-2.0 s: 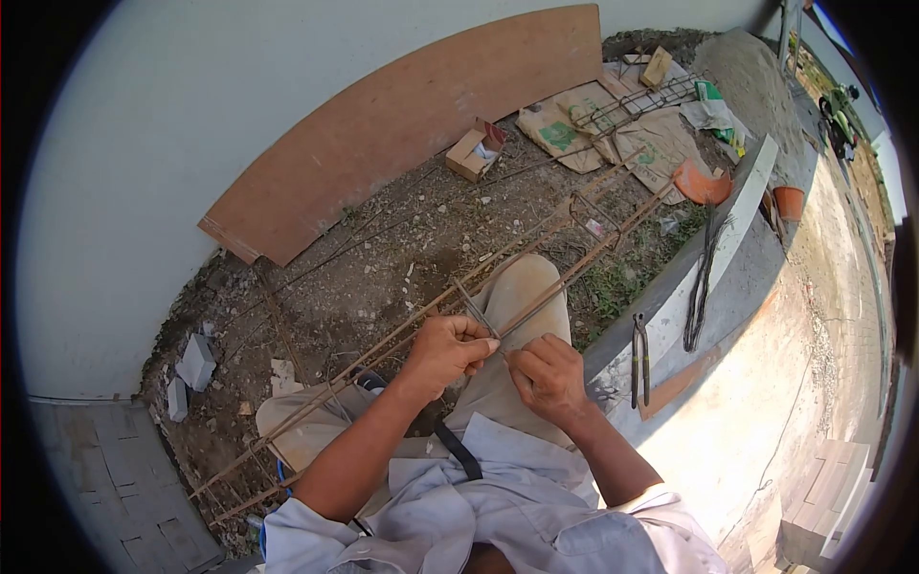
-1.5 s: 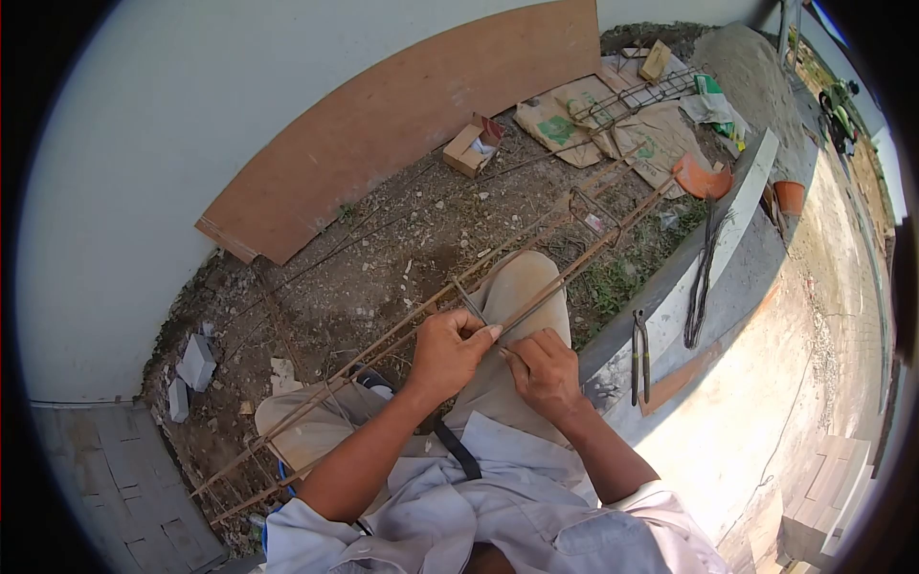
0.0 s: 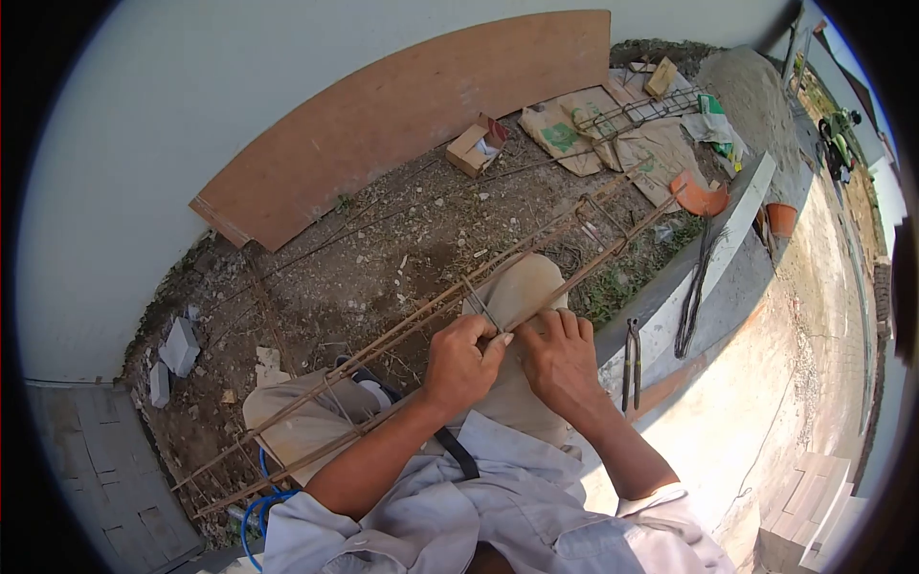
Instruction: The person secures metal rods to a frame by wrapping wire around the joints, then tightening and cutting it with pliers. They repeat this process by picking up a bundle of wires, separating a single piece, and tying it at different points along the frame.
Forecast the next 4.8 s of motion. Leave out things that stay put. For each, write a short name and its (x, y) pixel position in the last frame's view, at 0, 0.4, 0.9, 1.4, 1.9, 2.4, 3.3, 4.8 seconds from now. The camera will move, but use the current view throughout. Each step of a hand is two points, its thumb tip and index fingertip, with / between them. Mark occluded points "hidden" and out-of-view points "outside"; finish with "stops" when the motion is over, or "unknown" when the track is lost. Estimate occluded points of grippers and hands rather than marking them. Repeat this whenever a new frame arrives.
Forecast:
rebar frame with stirrups: (434, 340) (436, 341) (436, 344) (447, 334) (436, 346) (426, 352) (417, 359) (410, 362)
long-handled pliers: (632, 362) (632, 362) (632, 362) (632, 358) (643, 343) (571, 358) (565, 380) (558, 393)
piece of thin tie wire: (518, 331) (519, 352) (526, 345) (530, 388) (530, 385) (524, 384) hidden hidden
left hand: (506, 338)/(493, 337) (503, 348)/(494, 345) (514, 340)/(499, 344) (498, 320)/(505, 335) (503, 325)/(505, 339) (498, 365)/(487, 342) (518, 391)/(512, 355) (579, 400)/(572, 396)
right hand: (529, 344)/(530, 333) (531, 373)/(531, 363) (539, 353)/(537, 343) (628, 363)/(653, 346) (633, 369)/(628, 375) (604, 395)/(598, 343) (583, 438)/(600, 399) (572, 456)/(595, 453)

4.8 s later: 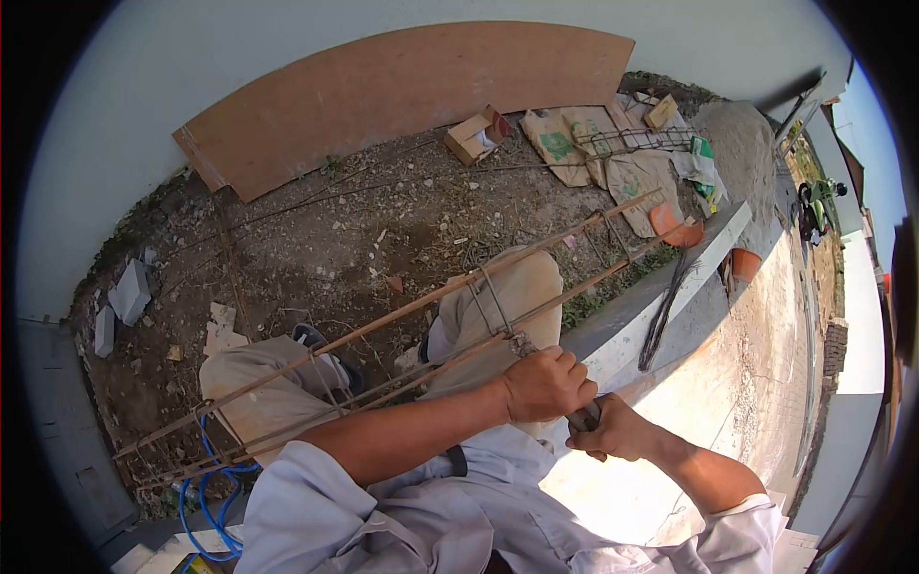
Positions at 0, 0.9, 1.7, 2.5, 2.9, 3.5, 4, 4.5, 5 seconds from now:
rebar frame with stirrups: (424, 336) (426, 336) (446, 333) (446, 333) (446, 333) (441, 335) (425, 335) (410, 346) (422, 351)
long-handled pliers: (557, 385) (564, 394) (587, 404) (604, 363) (610, 369) stops
piece of thin tie wire: hidden hidden (578, 389) (562, 324) (528, 367) (537, 346) (551, 301) (530, 310) (512, 370)
left hand: (575, 393)/(569, 389) (570, 389)/(580, 372) (580, 394)/(573, 386) (551, 335)/(543, 340) (531, 375)/(523, 364) (506, 376)/(506, 348) (451, 312)/(446, 319) (450, 353)/(446, 352) (479, 366)/(468, 338)
right hand: (567, 446)/(588, 444) (578, 452)/(582, 439) (606, 421)/(602, 398) (598, 379)/(620, 358) (551, 387)/(543, 364) (566, 361)/(558, 346) (564, 314)/(561, 303) (544, 326)/(539, 316) (531, 395)/(526, 387)

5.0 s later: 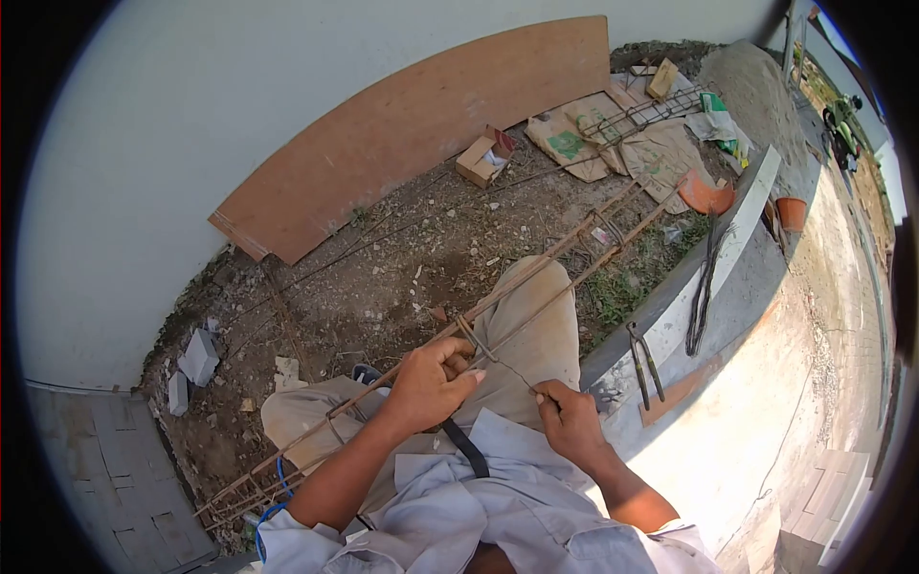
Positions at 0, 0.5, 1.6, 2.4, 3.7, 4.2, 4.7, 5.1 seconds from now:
piece of thin tie wire: (520, 377) (511, 390) (498, 373) (497, 372) (497, 359) (507, 387) (511, 363) (500, 382)
left hand: (477, 377)/(468, 353) (475, 385)/(460, 354) (482, 366)/(473, 366) (472, 358)/(470, 350) (487, 364)/(488, 357) (491, 387)/(504, 366) (487, 369)/(498, 352) (489, 368)/(497, 344)
right hand: (542, 399)/(537, 393) (538, 413)/(531, 410) (509, 386)/(504, 379) (508, 383)/(503, 376) (523, 341)/(524, 316) (511, 404)/(509, 392) (520, 363)/(520, 352) (502, 396)/(511, 395)

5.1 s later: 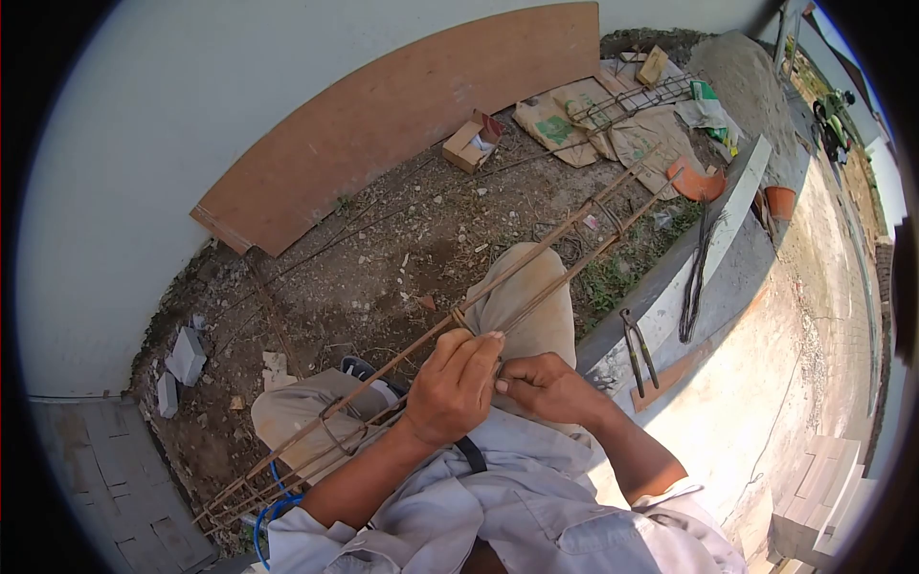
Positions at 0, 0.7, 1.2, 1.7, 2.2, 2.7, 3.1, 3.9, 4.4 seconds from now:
long-handled pliers: (638, 349) (635, 351) (585, 365) (556, 373) (546, 373) (544, 374) (537, 391) (526, 403) (540, 403)
left hand: (488, 363)/(497, 338) (474, 361)/(480, 339) (473, 356)/(485, 325) (473, 357)/(482, 324) (475, 357)/(483, 323) (470, 356)/(480, 326) (472, 359)/(480, 329) (557, 430)/(573, 397) (575, 420)/(574, 403)
right hand: (501, 390)/(510, 388) (631, 374)/(644, 354) (598, 399)/(600, 374) (600, 406)/(587, 352) (592, 404)/(575, 355) (586, 403)/(590, 361) (544, 431)/(556, 413) (550, 464)/(550, 457) (560, 472)/(578, 464)

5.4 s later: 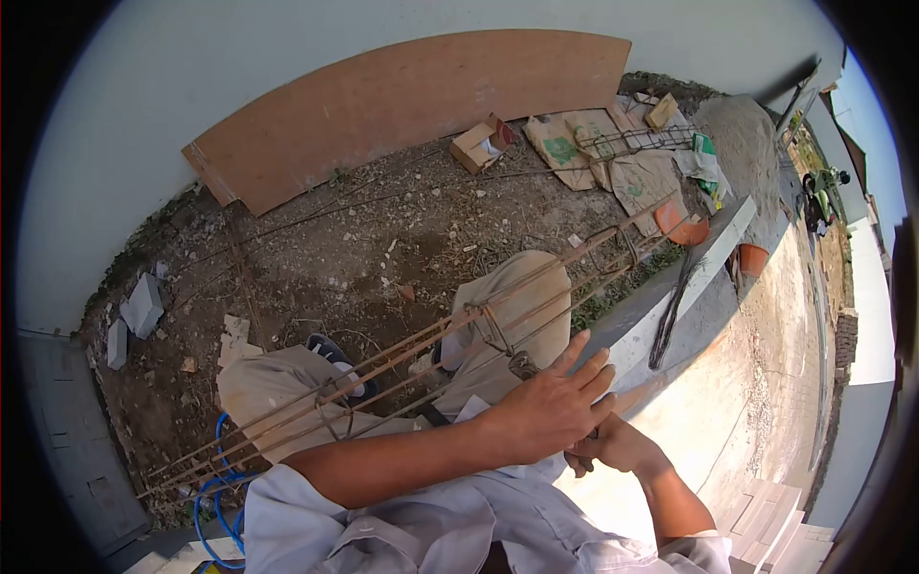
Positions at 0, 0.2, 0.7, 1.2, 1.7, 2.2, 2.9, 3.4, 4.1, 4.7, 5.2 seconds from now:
rebar frame with stirrups: (422, 363) (422, 360) (428, 353) (415, 362) (415, 362) (415, 362) (415, 362) (415, 362) (332, 415) (339, 405) (384, 368)
long-handled pliers: (553, 402) (558, 400) (550, 409) (554, 422) (601, 375) (600, 368) stops
piece of thin tie wire: hidden hidden hidden (519, 392) (472, 344) (448, 341) (395, 347) (478, 367) (437, 345) (446, 319) (550, 342)
left hand: (584, 415)/(605, 385) (541, 364)/(552, 334) (512, 327)/(525, 317) (523, 390)/(545, 382) (464, 341)/(472, 333) (443, 341)/(442, 334) (387, 343)/(383, 338) (440, 356)/(435, 348) (362, 425)/(350, 404) (323, 452)/(289, 423) (369, 396)/(371, 333)
right hand: (563, 449)/(568, 451) (560, 429)/(569, 432) (562, 462)/(554, 460) (568, 477)/(552, 468) (599, 408)/(583, 394) (592, 394)/(613, 376) (488, 412)/(481, 390) (523, 381)/(522, 358) (452, 343)/(450, 342) (461, 317)/(457, 312) (551, 348)/(554, 343)

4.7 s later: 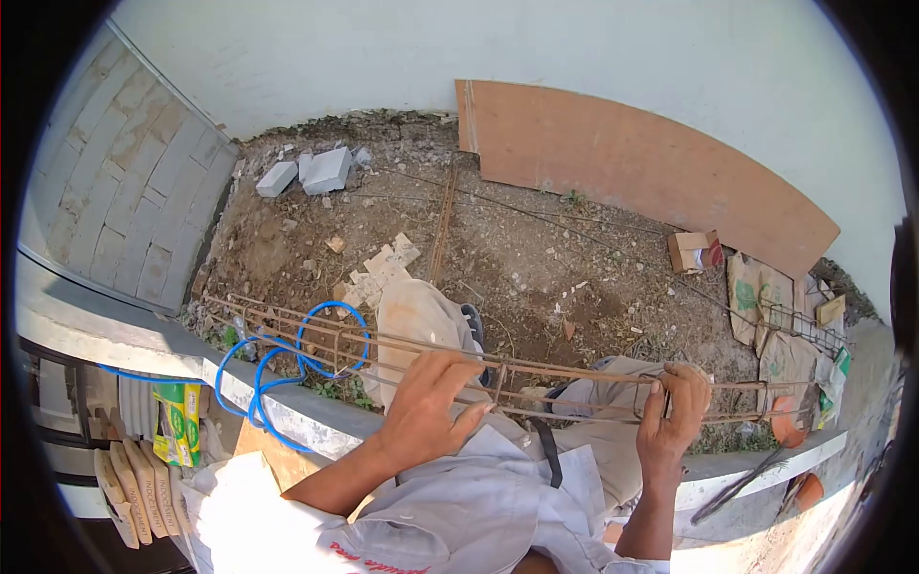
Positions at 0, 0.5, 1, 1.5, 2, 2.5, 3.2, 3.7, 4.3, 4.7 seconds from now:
rebar frame with stirrups: (503, 382) (552, 379) outside (479, 83) (451, 343) (427, 360) (463, 364) (492, 364) (549, 375) (535, 374)
piece of thin tie wire: (653, 379) (708, 438) (701, 446) (756, 439) (721, 429) (685, 399) (705, 417) (709, 423) (725, 454) (659, 477)
left hand: (485, 411)/(480, 370) (545, 394)/(589, 350) unknown
right hand: (663, 384)/(665, 379) (707, 442)/(708, 440) (700, 451)/(700, 449) (754, 443)/(758, 440) (718, 436)/(721, 433) (683, 406)/(687, 406) (703, 425)/(707, 425) (705, 430)/(709, 428) (723, 459)/(730, 457) (657, 492)/(656, 490)

